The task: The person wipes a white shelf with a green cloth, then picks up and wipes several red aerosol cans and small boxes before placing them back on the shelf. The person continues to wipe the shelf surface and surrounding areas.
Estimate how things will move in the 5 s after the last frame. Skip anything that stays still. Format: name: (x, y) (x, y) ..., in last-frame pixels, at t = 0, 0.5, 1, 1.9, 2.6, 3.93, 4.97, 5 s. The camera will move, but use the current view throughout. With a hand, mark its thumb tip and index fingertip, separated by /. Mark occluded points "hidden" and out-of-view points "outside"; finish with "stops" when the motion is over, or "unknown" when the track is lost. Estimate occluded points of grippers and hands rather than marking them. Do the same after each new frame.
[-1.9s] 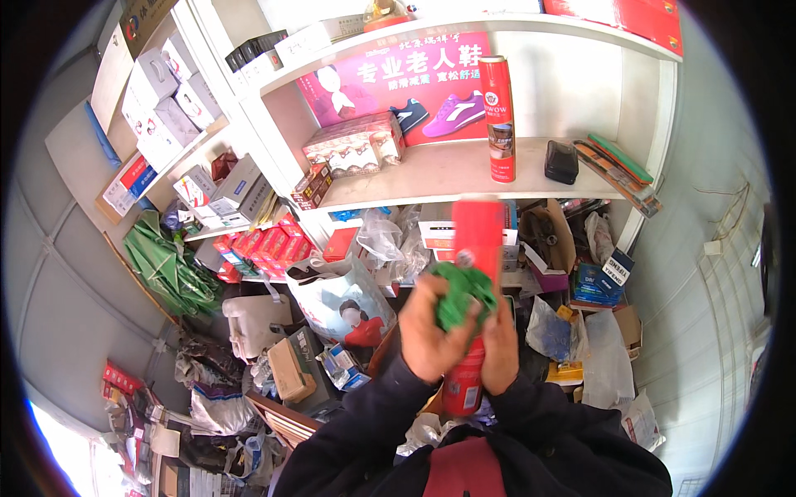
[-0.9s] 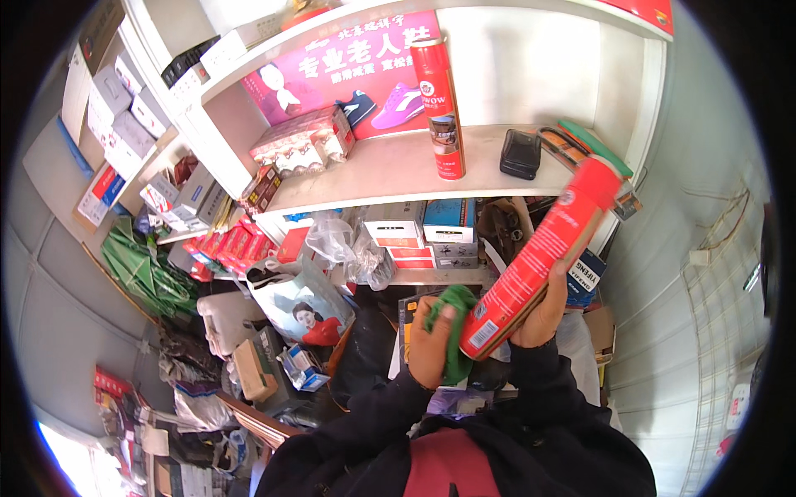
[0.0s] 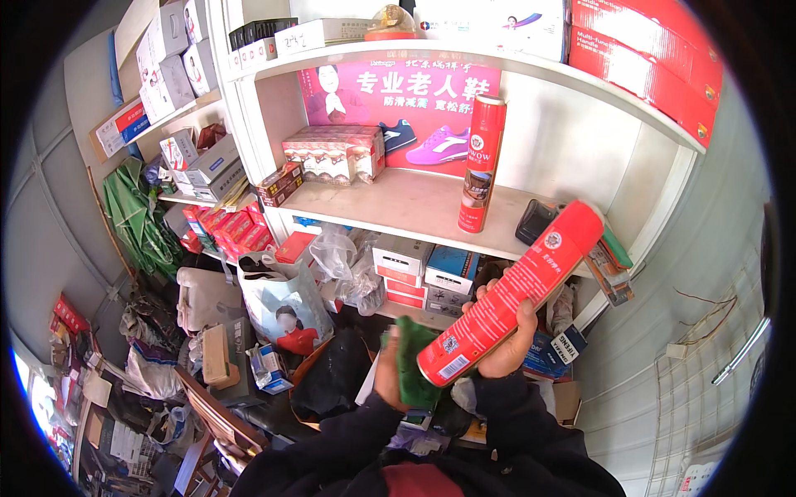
green cloth: (417, 360) (393, 306) (380, 324) (342, 352) (290, 407) (300, 446) (276, 252) (277, 246)
red aerosol can: (512, 293) (448, 350) (435, 365) (414, 367) (539, 239) (522, 173) stops
left hand: (386, 325)/(422, 325) (402, 324)/(385, 272) (384, 298)/(389, 287) (352, 344)/(356, 321) (276, 387)/(273, 373) (297, 433)/(289, 426) (278, 231)/(246, 215) (279, 220)/(247, 206)
right hand: (527, 307)/(508, 275) (432, 374)/(451, 326) (424, 392)/(440, 348) (418, 395)/(426, 353) (522, 250)/(550, 224) (515, 175)/(533, 167) (424, 212)/(433, 193) (424, 212)/(434, 193)

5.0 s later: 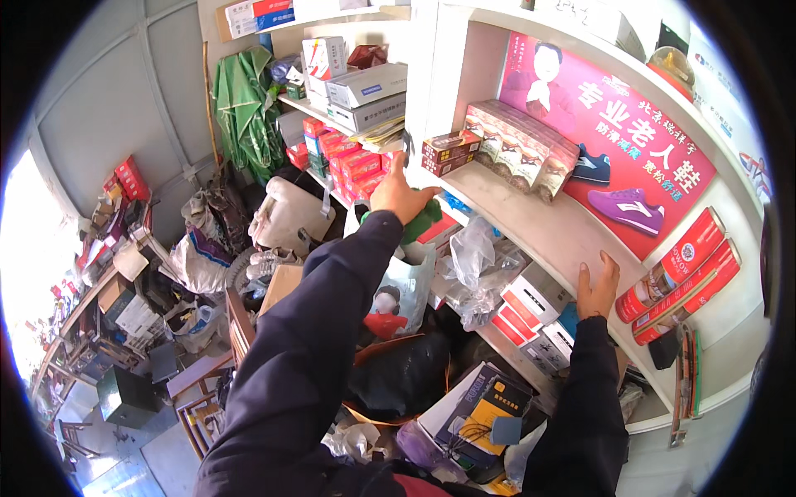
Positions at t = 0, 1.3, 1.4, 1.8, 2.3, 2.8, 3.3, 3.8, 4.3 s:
green cloth: (419, 221) (376, 390) (369, 407) (333, 427) (302, 448) (268, 379) (255, 434) (250, 435) (251, 394)
pair of small brown boxes: (450, 152) (375, 319) (387, 340) (382, 390) (363, 379) (305, 428) (319, 432) (306, 451) (328, 438)
left hand: (437, 194)/(400, 156) (376, 355)/(349, 321) (380, 376)/(352, 337) (362, 432)/(342, 381) (317, 447)/(309, 435) (257, 352)/(252, 350) (264, 426)/(273, 396) (261, 433)/(273, 404) (227, 354)/(251, 352)
right hand: (586, 266)/(603, 252) (443, 354)/(465, 322) (384, 390)/(415, 348) (354, 418)/(389, 379) (342, 423)/(372, 394) (297, 458)/(325, 421) (314, 454)/(322, 421) (309, 465)/(307, 428) (331, 480)/(327, 428)

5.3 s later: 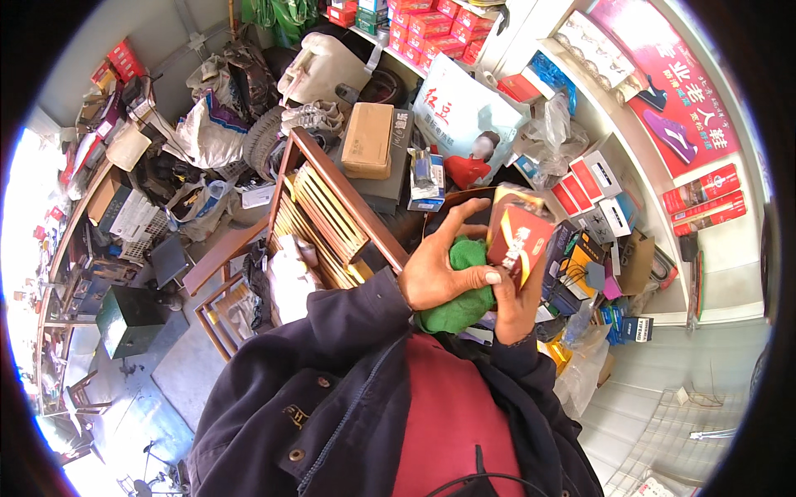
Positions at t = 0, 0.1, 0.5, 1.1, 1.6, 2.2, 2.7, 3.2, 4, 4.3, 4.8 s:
green cloth: (460, 292) (448, 287) (416, 298) (412, 299) (414, 299) (484, 296) (488, 218) (481, 343) (482, 264) (432, 221) (397, 214)
pair of small brown boxes: (517, 240) (501, 244) (473, 256) (470, 264) (470, 271) (478, 239) (463, 288) (535, 248) (528, 232) (560, 234) (664, 182)
left hand: (496, 277)/(483, 205) (484, 259)/(478, 205) (451, 256)/(459, 220) (452, 265)/(447, 227) (458, 278)/(449, 218) (497, 292)/(503, 271) (515, 199)/(505, 185) (509, 333)/(514, 320) (493, 265)/(506, 236) (445, 209)/(442, 184) (409, 213)/(404, 198)
right hand: (503, 271)/(528, 231) (504, 276)/(521, 227) (492, 275)/(487, 253) (483, 273)/(485, 243) (494, 283)/(476, 249) (493, 274)/(484, 246) (485, 279)/(484, 249) (565, 255)/(544, 233) (535, 245)/(513, 225) (563, 242)/(554, 221) (651, 185)/(662, 180)

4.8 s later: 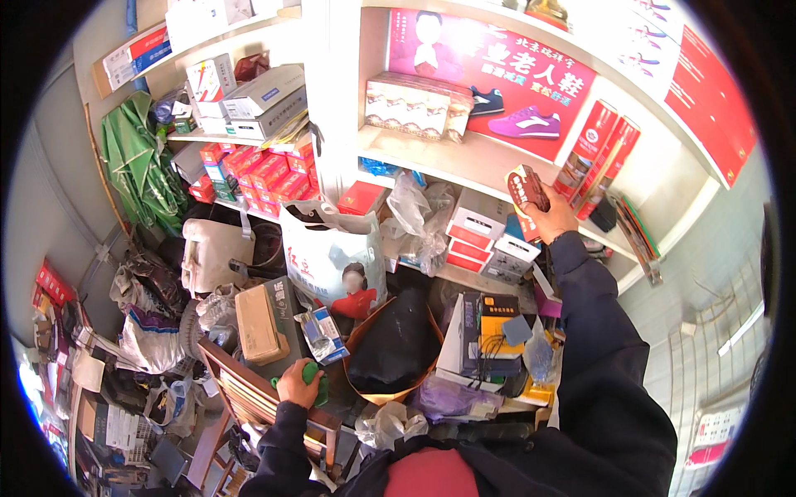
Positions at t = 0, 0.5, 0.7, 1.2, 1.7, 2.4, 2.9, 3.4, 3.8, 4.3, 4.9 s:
green cloth: (312, 379) (306, 379) (305, 380) (304, 379) (301, 378) (302, 376) (302, 374) (305, 374) (304, 374) (301, 377) outside
pair of small brown boxes: (529, 201) (524, 172) (519, 170) hidden hidden (534, 177) stops
shrink-wrapped multipack of patterned boxes: (415, 109) (415, 109) (415, 109) (414, 111) (416, 112) (408, 129) (410, 131) (419, 127) (422, 179) (368, 332) (251, 463)
left hand: (321, 373)/(310, 362) (310, 371)/(297, 363) (308, 371)/(295, 364) (307, 371)/(294, 365) (309, 371)/(296, 365) (308, 369)/(293, 364) (308, 367)/(292, 362) (309, 365)/(294, 359) (310, 364)/(294, 358) (298, 363)/(286, 356) outside
right hand: (524, 204)/(536, 186) (521, 180)/(537, 161) (518, 172)/(526, 149) (465, 117)/(466, 96) (468, 105)/(469, 104) (435, 135)/(437, 126) (430, 142)/(450, 117) (447, 133)/(446, 123) (472, 215)/(474, 182) (422, 350)/(418, 317) (286, 461)/(252, 450)

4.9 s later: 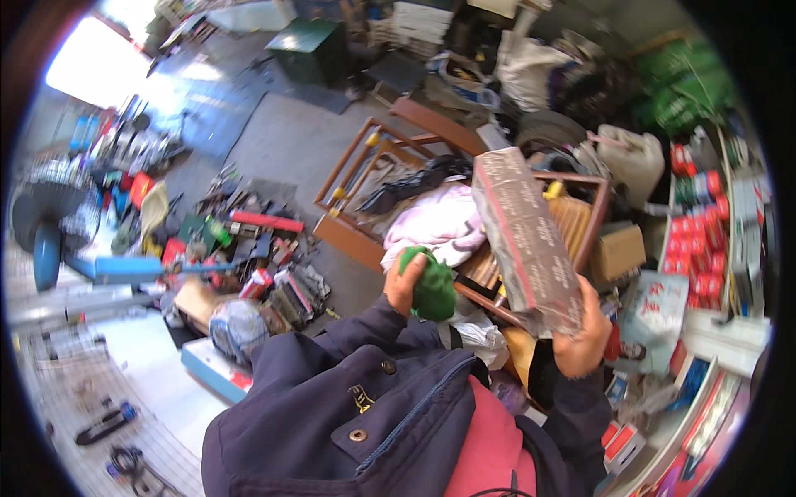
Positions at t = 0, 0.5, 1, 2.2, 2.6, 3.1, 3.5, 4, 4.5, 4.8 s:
green cloth: (429, 283) (355, 305) (307, 299) (511, 290) (536, 249) (534, 278) (616, 260) (626, 390) (622, 416) (574, 420)
shrink-wrapped multipack of patterned boxes: (526, 242) (339, 283) (350, 331) (505, 282) (552, 310) (595, 320) (628, 339) (617, 416) (612, 419) (607, 430)
left hand: (420, 260)/(426, 254) (390, 297)/(377, 279) (308, 289)/(298, 284) (542, 329)/(548, 308) (563, 275)/(564, 254) (546, 241)/(554, 246) (625, 289)/(633, 268) (622, 404)/(637, 389) (615, 423)/(631, 418) (591, 423)/(605, 406)
right hand: (557, 311)/(576, 275) (395, 306)/(387, 287) (397, 342)/(380, 321) (553, 333)/(557, 308) (580, 367)/(586, 344) (592, 392)/(593, 380) (589, 448)/(609, 388) (585, 453)/(593, 432) (582, 459)/(594, 429) (582, 464)/(597, 439)

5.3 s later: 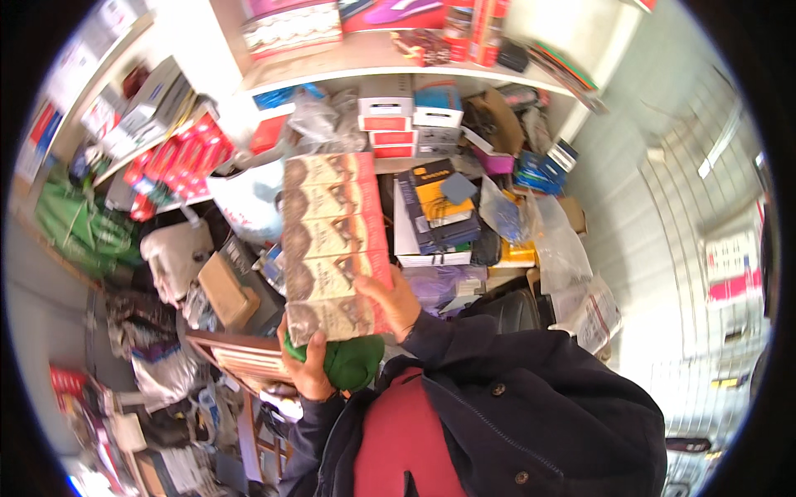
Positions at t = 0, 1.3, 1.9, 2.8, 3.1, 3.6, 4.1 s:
green cloth: (346, 360) hidden (195, 274) (306, 413) (307, 425) (288, 366) (319, 321)
shrink-wrapped multipack of patterned boxes: (335, 246) (389, 241) (324, 304) (220, 283) (225, 283) (220, 292) (216, 285)
left hand: (318, 332)/(293, 307) (363, 267)/(384, 256) (151, 302)/(160, 274) (281, 409)/(284, 399) (291, 418)/(289, 411) (294, 351)/(289, 345) (336, 309)/(327, 303)
right hand: (357, 276)/(359, 270) (468, 265)/(437, 252) (427, 278)/(404, 282) (251, 250)/(250, 255) (250, 259)/(254, 265) (262, 272)/(273, 267) (341, 115)/(346, 89)

